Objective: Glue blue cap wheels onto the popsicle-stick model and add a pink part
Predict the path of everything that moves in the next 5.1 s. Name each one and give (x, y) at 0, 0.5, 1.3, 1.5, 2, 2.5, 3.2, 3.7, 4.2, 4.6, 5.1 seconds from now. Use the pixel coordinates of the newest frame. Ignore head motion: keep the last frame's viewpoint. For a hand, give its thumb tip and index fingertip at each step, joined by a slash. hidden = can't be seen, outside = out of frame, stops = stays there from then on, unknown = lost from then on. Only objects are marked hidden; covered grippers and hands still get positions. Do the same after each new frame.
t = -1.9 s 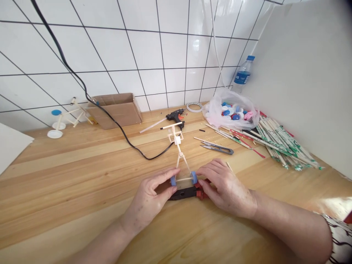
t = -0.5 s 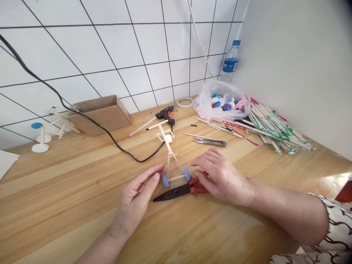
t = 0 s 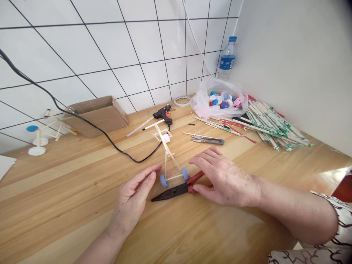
left hand: (155, 176)/(159, 168) (156, 176)/(159, 168) (156, 174)/(162, 167) (155, 174)/(162, 166) (156, 174)/(162, 166) (156, 174)/(162, 166) (156, 174)/(162, 167) (153, 173)/(160, 166) (148, 170)/(156, 164) stops
right hand: (195, 184)/(190, 169) (198, 194)/(189, 176) (196, 189)/(186, 177) (197, 189)/(186, 177) (196, 189)/(186, 177) (197, 189)/(186, 177) (197, 192)/(187, 174) (201, 153)/(200, 148) (202, 150)/(203, 155) (200, 152)/(204, 157) (198, 155)/(202, 158)

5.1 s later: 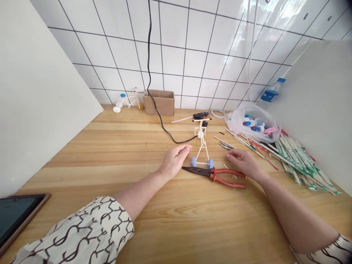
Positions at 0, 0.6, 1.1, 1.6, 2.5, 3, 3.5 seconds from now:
left hand: (190, 147)/(194, 149) (190, 147)/(194, 148) (190, 148)/(193, 149) (191, 149)/(194, 149) (193, 162)/(197, 150) stops
right hand: (226, 155)/(226, 160) (225, 155)/(227, 160) (224, 154)/(225, 161) (226, 153)/(226, 159) (206, 151)/(207, 156) stops

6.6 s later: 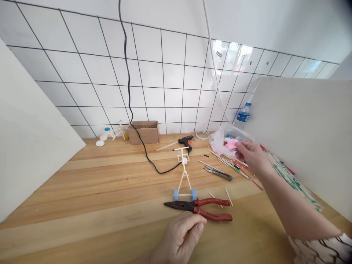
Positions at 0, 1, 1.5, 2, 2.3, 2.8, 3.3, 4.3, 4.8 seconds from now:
large crumpled pink lump: (232, 144) (192, 211) (192, 211) (193, 210) (194, 206) (195, 210) (195, 216) (193, 212) (193, 220)
left hand: (200, 228)/(208, 229) (193, 217)/(193, 218) (187, 217)/(191, 216) (193, 209)/(195, 217) (187, 212)/(191, 214) (191, 216)/(194, 215) (189, 215)/(191, 222) (193, 213)/(189, 220) (188, 216)/(190, 231)
right hand: (236, 143)/(234, 148) (193, 218)/(191, 215) (197, 206)/(191, 214) (197, 206)/(189, 212) (200, 201)/(193, 205) (199, 212)/(193, 212) (197, 219)/(189, 220) (198, 216)/(189, 213) (195, 223)/(190, 221)

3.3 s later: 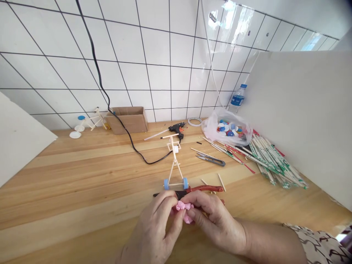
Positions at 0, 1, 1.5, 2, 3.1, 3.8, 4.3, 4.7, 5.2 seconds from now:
large crumpled pink lump: (185, 210) (184, 205) (183, 214) (186, 214) (188, 213) (192, 218) (195, 203) (197, 191) (198, 190)
small pink piece: hidden hidden hidden hidden hidden hidden (177, 200) (173, 196) (182, 207)
left hand: (179, 207)/(181, 213) (183, 205)/(180, 212) (178, 208)/(181, 223) (180, 208)/(182, 221) (183, 211)/(189, 216) (189, 214)/(186, 221) (182, 201)/(186, 196) (177, 196)/(181, 197) (183, 203)/(187, 200)
right hand: (187, 212)/(180, 212) (189, 209)/(179, 205) (185, 216)/(180, 213) (184, 232)/(182, 212) (193, 217)/(185, 218) (187, 222)/(189, 225) (192, 201)/(185, 199) (197, 183)/(193, 188) (194, 185)/(193, 191)

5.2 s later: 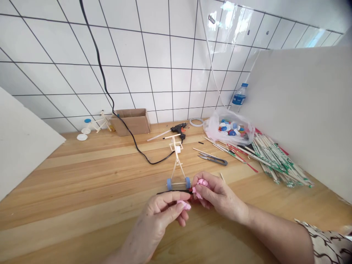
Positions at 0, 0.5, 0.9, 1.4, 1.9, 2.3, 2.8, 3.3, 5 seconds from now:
large crumpled pink lump: (200, 188) (202, 178) (200, 183) (198, 185) (193, 203) (194, 216) (195, 215) (203, 186) hidden
small pink piece: (184, 205) (186, 201) (178, 204) (176, 203) (174, 202) (176, 211) (179, 214) (177, 208) hidden
left hand: (186, 201)/(190, 198) (189, 207)/(190, 195) (190, 204)/(189, 203) (187, 201)/(189, 206) (188, 202)/(189, 210) (192, 212)/(190, 225) (187, 215)/(188, 227) (187, 203)/(186, 213) unknown
right hand: (196, 184)/(195, 190) (201, 173)/(199, 178) (198, 177)/(196, 182) (198, 182)/(194, 185) (194, 206)/(184, 190) (196, 224)/(181, 209) (196, 223)/(181, 209) (200, 188)/(193, 186) unknown

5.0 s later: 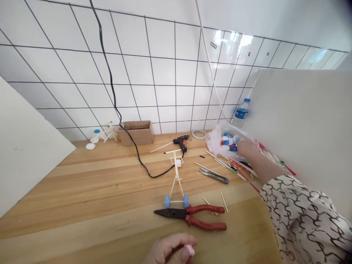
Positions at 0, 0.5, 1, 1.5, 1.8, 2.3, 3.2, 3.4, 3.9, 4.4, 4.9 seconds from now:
small pink piece: hidden (180, 246) (181, 247) (186, 223) (183, 234) (185, 243) (183, 245) (185, 235) (182, 246) (186, 234) (182, 235)

